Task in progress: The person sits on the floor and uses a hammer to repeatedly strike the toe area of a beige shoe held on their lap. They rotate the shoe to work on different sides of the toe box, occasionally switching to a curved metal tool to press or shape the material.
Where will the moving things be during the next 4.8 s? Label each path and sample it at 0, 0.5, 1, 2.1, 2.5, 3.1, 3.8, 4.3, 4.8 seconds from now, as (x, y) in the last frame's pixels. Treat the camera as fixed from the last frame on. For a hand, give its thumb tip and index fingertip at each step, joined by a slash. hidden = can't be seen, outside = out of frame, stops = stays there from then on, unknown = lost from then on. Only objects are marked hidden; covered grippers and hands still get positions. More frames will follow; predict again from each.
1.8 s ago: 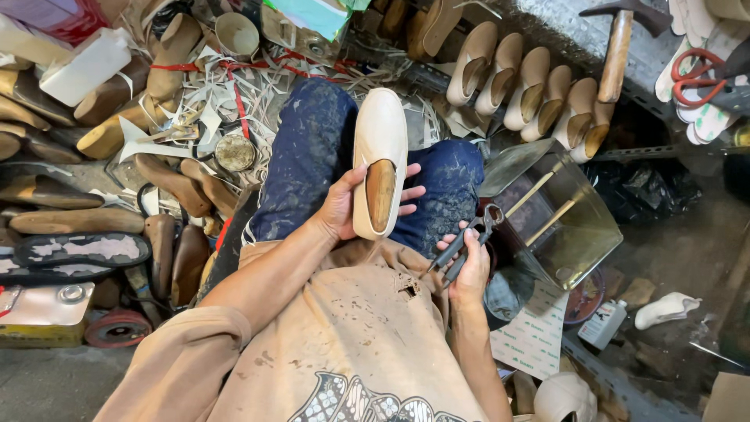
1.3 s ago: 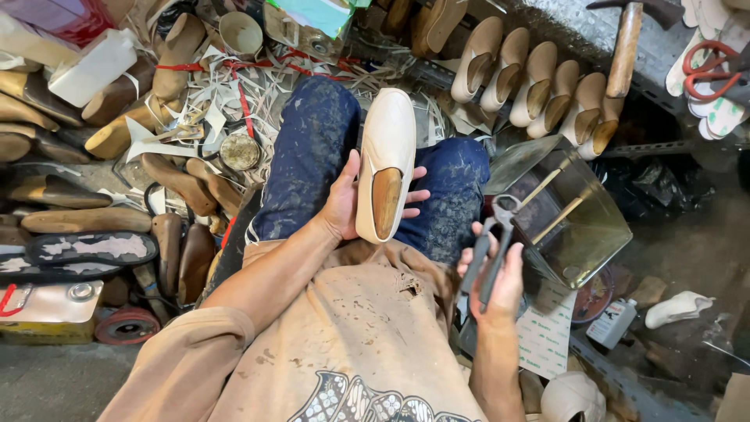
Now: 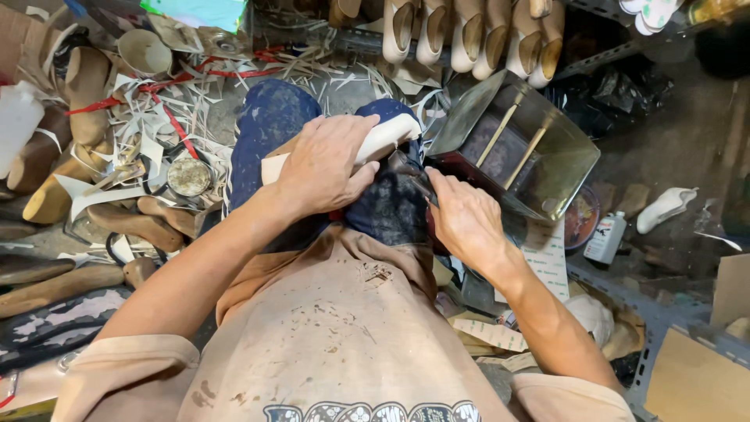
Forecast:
dark metal lasting pincers: (424, 188) (424, 178) (424, 199) (414, 196) (420, 195) (428, 178) (415, 202) (427, 193) (444, 213)
left hand: (376, 171)/(378, 120) (379, 162)/(378, 124) (386, 140)/(380, 104) (381, 163)/(387, 131) (385, 159)/(392, 130) (384, 152)/(392, 129) (397, 169)/(392, 148) (392, 160)/(398, 134) (391, 158)/(397, 135)
right hand: (433, 198)/(430, 173) (441, 198)/(438, 182) (426, 218)/(422, 224) (426, 214)/(424, 199) (424, 208)/(418, 190) (429, 188)/(433, 207) (420, 209)/(428, 211) (435, 208)/(425, 202) (447, 228)/(445, 236)

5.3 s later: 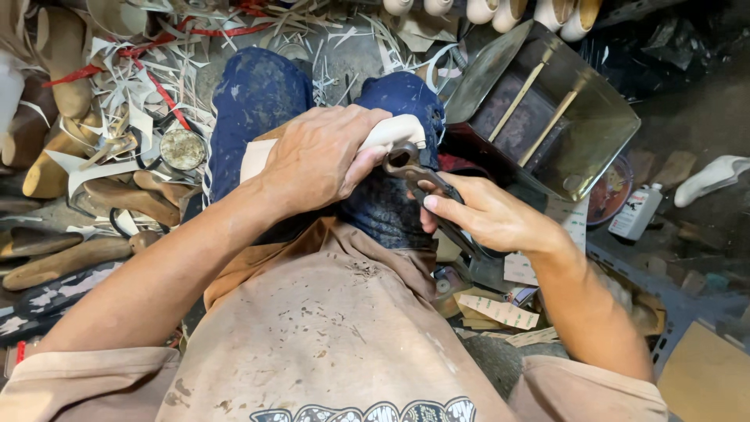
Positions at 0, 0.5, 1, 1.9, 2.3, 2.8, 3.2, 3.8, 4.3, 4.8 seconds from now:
beige shoe on a wooden last: (340, 145) (342, 142) (340, 142) (330, 158) (331, 138) (323, 143) (323, 140) (317, 146) (328, 158) (319, 163)
dark metal lasting pincers: (429, 184) (421, 208) (429, 181) (405, 224) (391, 265) stops
wooden-handled cobbler's hammer: outside outside outside outside outside (521, 113) (451, 163) (443, 147) (439, 186) (398, 184)
left hand: (382, 153)/(391, 121) (382, 147)/(391, 118) (382, 151)/(392, 118) (399, 159)/(389, 136) (382, 149)/(384, 108) (349, 143)/(376, 107) (357, 145)/(377, 111) (352, 145)/(380, 98) (377, 168)/(355, 141) (374, 169)/(366, 129)
right hand: (427, 197)/(418, 210) (420, 223)/(404, 210) (427, 201)/(408, 196) (414, 249)/(407, 237) outside (491, 117)/(485, 103) (416, 149)/(417, 151) (428, 135)/(417, 157) (437, 183)/(433, 195) (399, 171)/(406, 159)

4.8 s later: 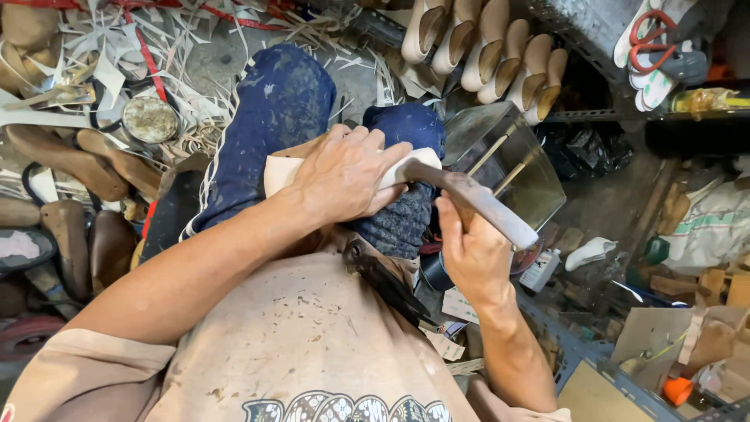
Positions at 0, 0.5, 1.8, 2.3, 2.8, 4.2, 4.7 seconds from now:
beige shoe on a wooden last: (354, 172) (354, 174) (363, 176) (371, 155) (391, 113) (376, 186) (386, 116)
dark metal lasting pincers: (384, 279) (384, 279) (384, 279) (384, 279) (384, 279) (448, 234) (417, 213)
wooden-handled cobbler's hammer: (466, 206) (499, 206) (537, 129) outside (637, 27) stops
left hand: (405, 190)/(404, 154) (401, 197)/(388, 158) (361, 215)/(346, 145) (375, 230)/(363, 142) (364, 54)/(427, 53) (351, 177)/(331, 109) (402, 105)/(402, 46)
right hand: (444, 197)/(449, 188) (468, 198)/(456, 205) (499, 117)/(497, 149) outside (452, 145)/(466, 115) (430, 241)/(413, 242) (405, 227)/(393, 227)

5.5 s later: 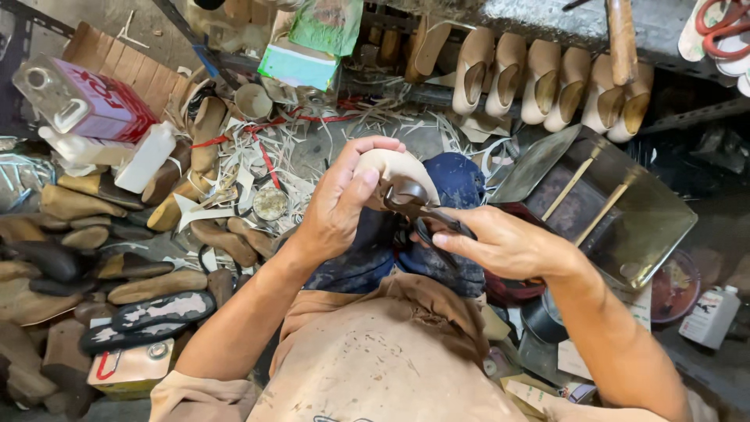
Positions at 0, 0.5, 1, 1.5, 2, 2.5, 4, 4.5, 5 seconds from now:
beige shoe on a wooden last: (394, 179) (394, 177) (393, 186) (433, 214) (394, 189) (410, 203) (424, 218) (428, 219) (425, 201)
dark metal lasting pincers: (430, 218) (455, 208) (454, 214) (495, 274) (451, 268) (462, 283) (472, 288) (483, 296) (489, 261)
left hand: (375, 171)/(395, 139) (382, 170)/(395, 143) (388, 193)/(401, 164) (437, 247)/(461, 209) (399, 207)/(399, 165) (402, 236)/(418, 190) (419, 249)/(443, 223) (426, 268)/(448, 220) (427, 233)/(446, 199)
right hand: (435, 238)/(421, 237) (457, 224)/(460, 250) (466, 227)/(467, 245) (572, 310)/(545, 308) (447, 290)/(429, 270) (462, 298)/(420, 292) (469, 293)/(471, 273) (484, 298)/(476, 285) (529, 281)/(500, 239)

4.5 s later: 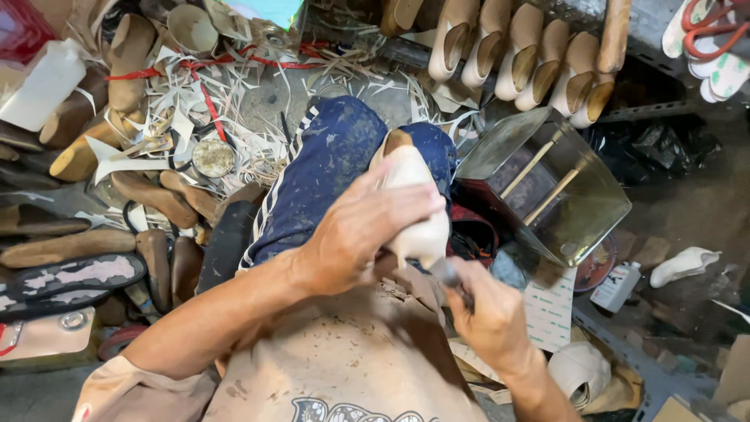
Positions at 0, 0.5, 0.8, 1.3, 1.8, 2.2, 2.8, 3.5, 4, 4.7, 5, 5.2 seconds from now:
beige shoe on a wooden last: (410, 202) (411, 185) (400, 158) (387, 162) (405, 188) (394, 178) (396, 184) (399, 187) (401, 178) (400, 175) (395, 171) (392, 180)
dark metal lasting pincers: (455, 281) (468, 248) (444, 246) (425, 247) (459, 242) (448, 251) (452, 245) (441, 260) (444, 235) (448, 240) (433, 252) (428, 253)
left hand: (409, 260)/(434, 206) (414, 222)/(436, 183) (390, 174)/(416, 143) (377, 163)/(402, 132) (406, 217)/(434, 182) (396, 214)/(421, 178) (400, 210)/(418, 178) (404, 221)/(426, 189) (402, 206)/(420, 178) (402, 204)/(420, 176) (400, 207)/(419, 176) (397, 209)/(415, 181)
right hand: (454, 282)/(448, 269) (505, 271)/(482, 227) (454, 269)/(435, 273) (420, 266)/(414, 245) (493, 275)/(473, 230) (482, 269)/(469, 242) (457, 263)/(449, 224) (456, 285)/(455, 246) (447, 252)/(447, 223) (458, 251)/(459, 222) (449, 272)/(445, 234) (443, 267)/(440, 233)

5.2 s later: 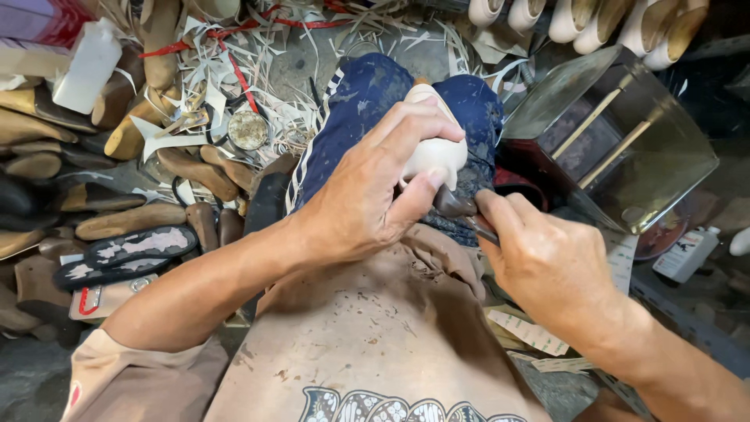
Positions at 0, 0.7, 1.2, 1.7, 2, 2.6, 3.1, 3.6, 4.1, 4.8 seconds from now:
beige shoe on a wooden last: (431, 138) (438, 137) (434, 130) (436, 126) (430, 125) (433, 125) (437, 119) (431, 129) (414, 129) (416, 157)
dark metal lasting pincers: (471, 219) (465, 225) (479, 194) (480, 195) (475, 193) (466, 193) (447, 205) (439, 211) (432, 223) (462, 245)
left hand: (437, 172)/(458, 138) (444, 180)/(457, 143) (429, 161)/(449, 123) (432, 159)/(450, 120) (428, 154)/(446, 119) (422, 155)/(440, 114) (431, 157)/(441, 114) (419, 158)/(430, 119) (414, 161)/(416, 105) (427, 168)/(427, 100)
right hand: (487, 234)/(485, 197) (478, 245)/(477, 207) (472, 213)/(478, 192) (475, 220)/(478, 187) (472, 195)/(472, 179) (457, 208)/(464, 194) (429, 218)/(441, 198) (427, 220)/(424, 198) (435, 232)/(449, 238) outside

